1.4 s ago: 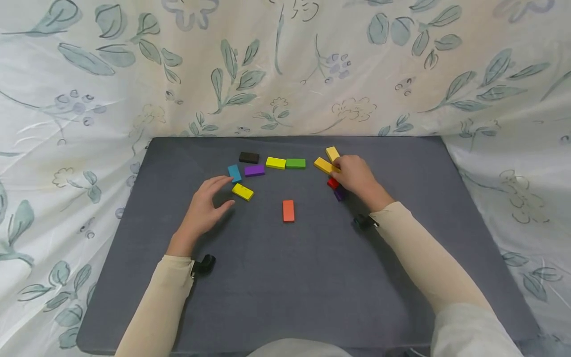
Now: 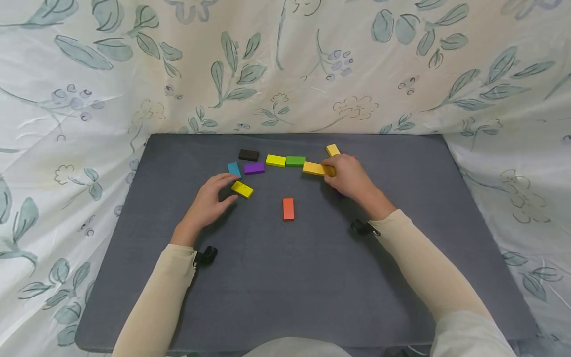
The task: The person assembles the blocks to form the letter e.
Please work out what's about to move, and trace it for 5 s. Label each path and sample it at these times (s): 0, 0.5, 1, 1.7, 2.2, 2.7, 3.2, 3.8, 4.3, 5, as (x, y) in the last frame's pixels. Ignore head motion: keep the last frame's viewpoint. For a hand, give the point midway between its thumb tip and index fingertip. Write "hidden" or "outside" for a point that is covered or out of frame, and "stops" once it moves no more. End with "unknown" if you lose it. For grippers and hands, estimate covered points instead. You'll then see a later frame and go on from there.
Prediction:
long golden-yellow block: (319, 170) (310, 178) (307, 186) stops
bright yellow block: (242, 189) (242, 189) (243, 190) (248, 192) (252, 192) (254, 194) (259, 189) (270, 186) (278, 186) (283, 186)
left hand: (239, 187) (244, 188) (246, 189) (249, 191) (252, 191) (255, 194) (260, 190) (271, 187) (279, 187) (285, 188)
right hand: (326, 170) (317, 179) (314, 187) stops

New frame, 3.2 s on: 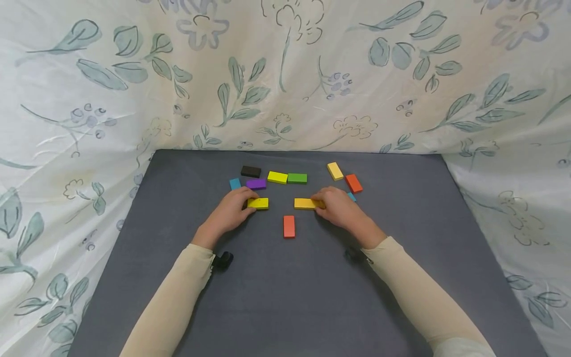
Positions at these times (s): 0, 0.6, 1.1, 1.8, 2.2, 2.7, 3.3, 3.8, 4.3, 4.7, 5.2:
bright yellow block: (258, 203) (269, 201) (277, 201) (282, 202) (284, 204) (283, 204) (282, 205) (281, 211) stops
left hand: (259, 204) (270, 201) (278, 202) (284, 203) (285, 205) (283, 206) (283, 206) (287, 205) (297, 210) (294, 215) (306, 223)
right hand: (315, 204) (315, 205) (315, 205) (315, 205) (315, 205) (313, 205) (313, 206) (318, 196) (328, 190) (315, 202) (323, 197)

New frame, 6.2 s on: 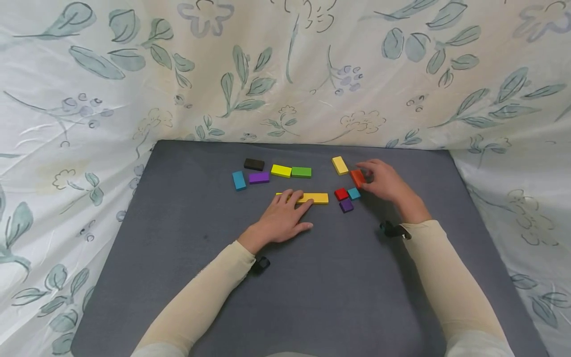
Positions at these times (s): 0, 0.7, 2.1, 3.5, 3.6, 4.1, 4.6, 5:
orange-red block: (358, 178) (361, 182) (348, 182) (334, 189) stops
left hand: (315, 214) (321, 223) stops
right hand: (362, 176) (365, 183) (353, 183) (336, 190) stops

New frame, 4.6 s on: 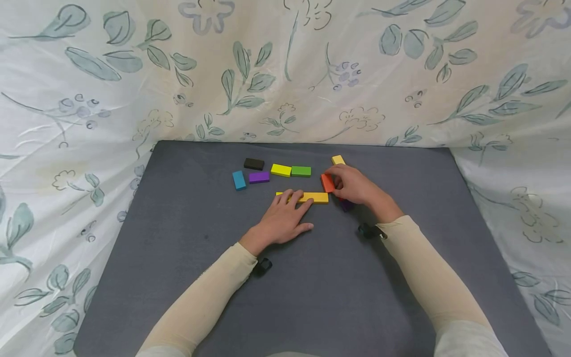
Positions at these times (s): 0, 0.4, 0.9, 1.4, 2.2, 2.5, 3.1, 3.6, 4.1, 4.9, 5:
right hand: (331, 184) (332, 184) (331, 184) (331, 185) (333, 176) (340, 167) (346, 161) (344, 163) (344, 162) stops

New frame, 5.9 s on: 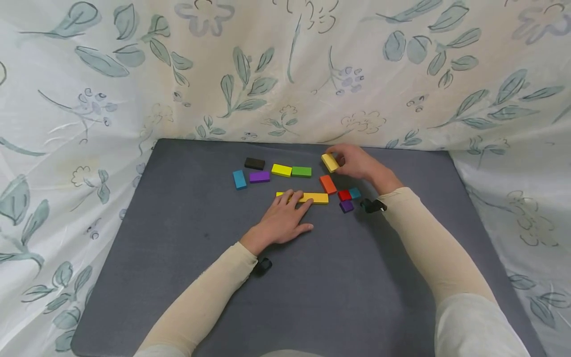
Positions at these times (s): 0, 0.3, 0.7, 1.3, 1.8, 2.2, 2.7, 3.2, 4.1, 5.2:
pale yellow block: (330, 162) (327, 164) (325, 164) (320, 165) (319, 168) (317, 172) stops
right hand: (333, 162) (331, 163) (327, 164) (323, 165) (321, 168) (318, 169) (315, 170) (313, 171) (312, 171) (307, 200)

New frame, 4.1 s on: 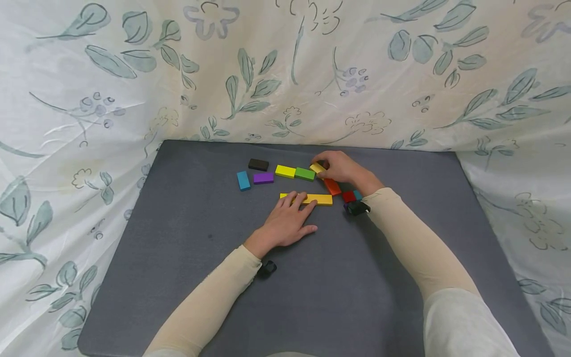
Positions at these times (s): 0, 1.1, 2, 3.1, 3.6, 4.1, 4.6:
green block: (305, 174) (305, 174) (302, 174) (299, 164) stops
left hand: (319, 215) (303, 169) (303, 175) (300, 165) stops
right hand: (316, 169) (311, 198) (298, 210) stops

